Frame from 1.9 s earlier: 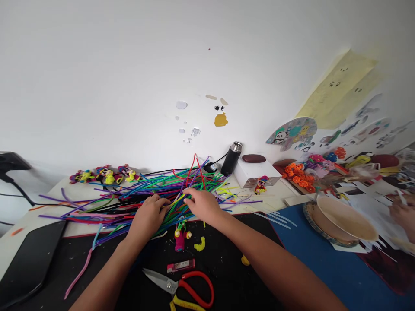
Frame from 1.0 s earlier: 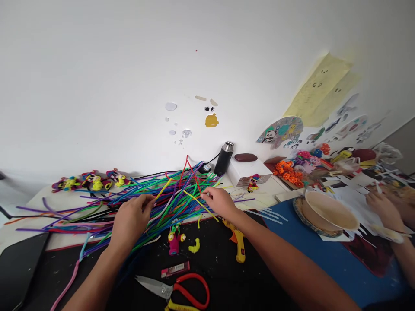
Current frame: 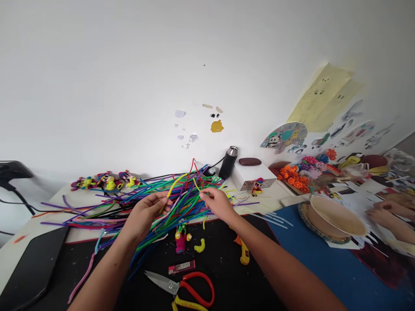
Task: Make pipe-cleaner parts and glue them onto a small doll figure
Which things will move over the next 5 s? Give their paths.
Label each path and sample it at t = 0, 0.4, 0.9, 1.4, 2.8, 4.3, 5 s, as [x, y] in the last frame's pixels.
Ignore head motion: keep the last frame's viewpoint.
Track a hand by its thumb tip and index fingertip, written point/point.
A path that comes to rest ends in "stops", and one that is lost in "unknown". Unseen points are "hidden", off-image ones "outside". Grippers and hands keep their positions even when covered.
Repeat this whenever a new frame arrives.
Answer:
short yellow pipe cleaner: [172, 187] [193, 202] [198, 220] [197, 245] [189, 233] [184, 211] [166, 190]
long yellow pipe cleaner: [198, 187] [205, 194] stops
red and yellow scissors: [179, 288] [179, 288] [179, 288] [179, 288] [179, 288] [181, 299] [196, 238]
left hand: [170, 199]/[169, 197] [187, 215]/[186, 214] [188, 226]/[188, 228] [185, 241]/[187, 250] [185, 231]/[185, 240] [181, 213]/[179, 219] [165, 193]/[162, 203]
right hand: [201, 193]/[200, 195] [200, 194]/[200, 202] [208, 207]/[208, 214] [210, 240]/[209, 243] [192, 232]/[193, 242] outside/[183, 303] [218, 230]/[194, 264]

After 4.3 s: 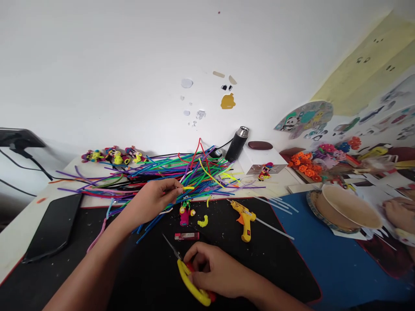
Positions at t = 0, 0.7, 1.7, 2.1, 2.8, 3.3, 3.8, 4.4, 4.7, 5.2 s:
short yellow pipe cleaner: [187, 188] [170, 166] [177, 171] [178, 173] [185, 180] [190, 185] [191, 189] [193, 194] [192, 197] [190, 201]
red and yellow scissors: [183, 264] [199, 215] [200, 207] [199, 207] [199, 214] [216, 224] [209, 236] [214, 233] [210, 232] [206, 237]
left hand: [184, 190]/[183, 196] [168, 169]/[165, 178] [174, 175]/[174, 181] [176, 176]/[174, 182] [179, 179]/[178, 185] [191, 180]/[183, 190] [189, 192]/[183, 203] [194, 195]/[190, 202] [188, 191]/[180, 202] [186, 198]/[182, 212]
right hand: [185, 288]/[185, 268] [222, 209]/[196, 237] [194, 212]/[187, 202] [194, 213]/[187, 204] [190, 224]/[186, 212] [212, 238]/[199, 218] [202, 248]/[191, 228] [214, 246]/[198, 229] [208, 243]/[193, 227] [203, 248]/[191, 241]

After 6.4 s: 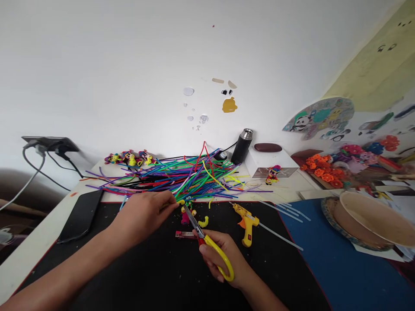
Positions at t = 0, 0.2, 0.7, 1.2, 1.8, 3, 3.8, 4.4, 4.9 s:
short yellow pipe cleaner: [182, 202] [182, 202] [185, 203] [183, 205] [180, 210] hidden [181, 178] [194, 199] [200, 205]
red and yellow scissors: [204, 237] [194, 249] [206, 239] [202, 241] [199, 244] [197, 270] [164, 273] stops
left hand: [175, 203]/[171, 208] [181, 209]/[173, 221] [189, 201]/[184, 209] [182, 209]/[180, 215] [184, 214]/[185, 213] [154, 195]/[156, 196] [183, 179]/[187, 175] [193, 198]/[192, 200] [199, 205]/[199, 206]
right hand: [199, 246]/[189, 234] [187, 261]/[181, 242] [204, 248]/[192, 234] [198, 250]/[188, 237] [194, 257]/[186, 239] [186, 290]/[183, 274] [166, 272]/[174, 268] [201, 201]/[197, 205] [199, 206]/[197, 207]

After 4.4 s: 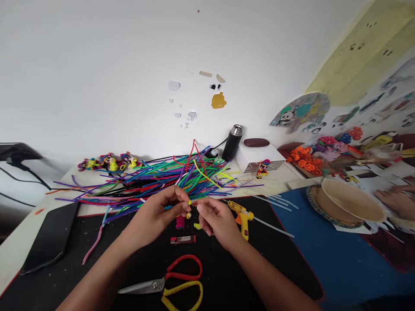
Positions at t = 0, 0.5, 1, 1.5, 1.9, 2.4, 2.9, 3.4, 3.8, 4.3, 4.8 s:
short yellow pipe cleaner: [189, 203] [196, 208] [195, 210] [195, 210] [196, 211] [195, 212] [194, 216] [202, 216] [238, 227] [242, 228] [249, 231]
left hand: [189, 203]/[187, 205] [196, 209]/[196, 210] [196, 214]/[195, 213] [193, 214]/[192, 216] [194, 214]/[196, 222] [195, 215]/[193, 224] [194, 218]/[189, 230] [203, 218]/[199, 225] [238, 232]/[233, 236] [251, 228]/[242, 231] [254, 227]/[252, 237]
right hand: [198, 204]/[192, 209] [196, 210]/[192, 210] [196, 209]/[193, 211] [197, 208]/[197, 211] [198, 209]/[195, 212] [197, 210]/[197, 214] [195, 213]/[197, 218] [243, 213]/[238, 218] [251, 224]/[246, 228] [249, 220]/[249, 231] [252, 220]/[250, 238]

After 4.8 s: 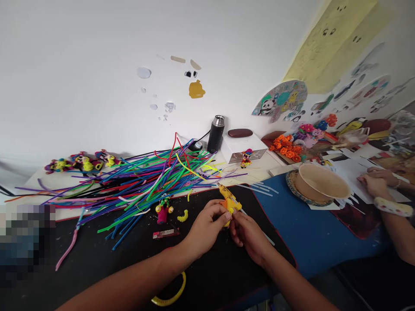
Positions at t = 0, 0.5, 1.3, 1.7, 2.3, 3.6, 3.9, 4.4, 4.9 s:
short yellow pipe cleaner: [228, 219] [216, 219] [168, 182] [165, 176] [158, 180] [140, 201] [147, 194] [161, 168] [175, 176]
yellow glue gun: [230, 204] [220, 200] [205, 197] [203, 193] [216, 202] [227, 205] stops
red lighter: [166, 233] [166, 233] [166, 233] [166, 233] [166, 233] [160, 236] [150, 232] [174, 190] [186, 189]
left hand: [232, 214]/[231, 223] [216, 223]/[219, 234] [169, 185]/[169, 196] [170, 182]/[169, 186] [161, 186]/[159, 189] [140, 210]/[143, 210] [148, 203]/[150, 203] [166, 174]/[163, 177] [178, 183]/[174, 183]
right hand: [232, 208]/[231, 224] [220, 199]/[211, 210] [205, 196]/[191, 206] [200, 192]/[190, 203] [215, 196]/[208, 205] [161, 239]/[166, 231] [148, 244]/[158, 236] [173, 184]/[176, 186] [182, 188]/[185, 191]

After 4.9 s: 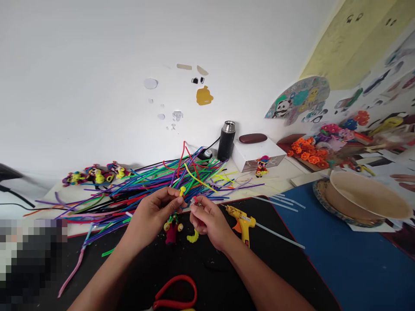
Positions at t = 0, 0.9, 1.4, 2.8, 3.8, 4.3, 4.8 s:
short yellow pipe cleaner: [182, 191] [186, 196] [188, 196] [194, 201] [193, 202] [185, 197] [185, 198]
red lighter: [195, 207] [200, 214] [209, 224] hidden hidden hidden [201, 222]
left hand: [186, 200]/[181, 199] [190, 200]/[187, 208] [189, 202]/[185, 206] [196, 205]/[194, 208] [194, 208]/[190, 211] [184, 203]/[183, 204] [182, 203]/[182, 204]
right hand: [191, 205]/[194, 207] [196, 202]/[197, 211] [200, 203]/[198, 220] [188, 206]/[198, 222] [191, 205]/[202, 222] [192, 203]/[201, 221] [180, 222]/[186, 230]

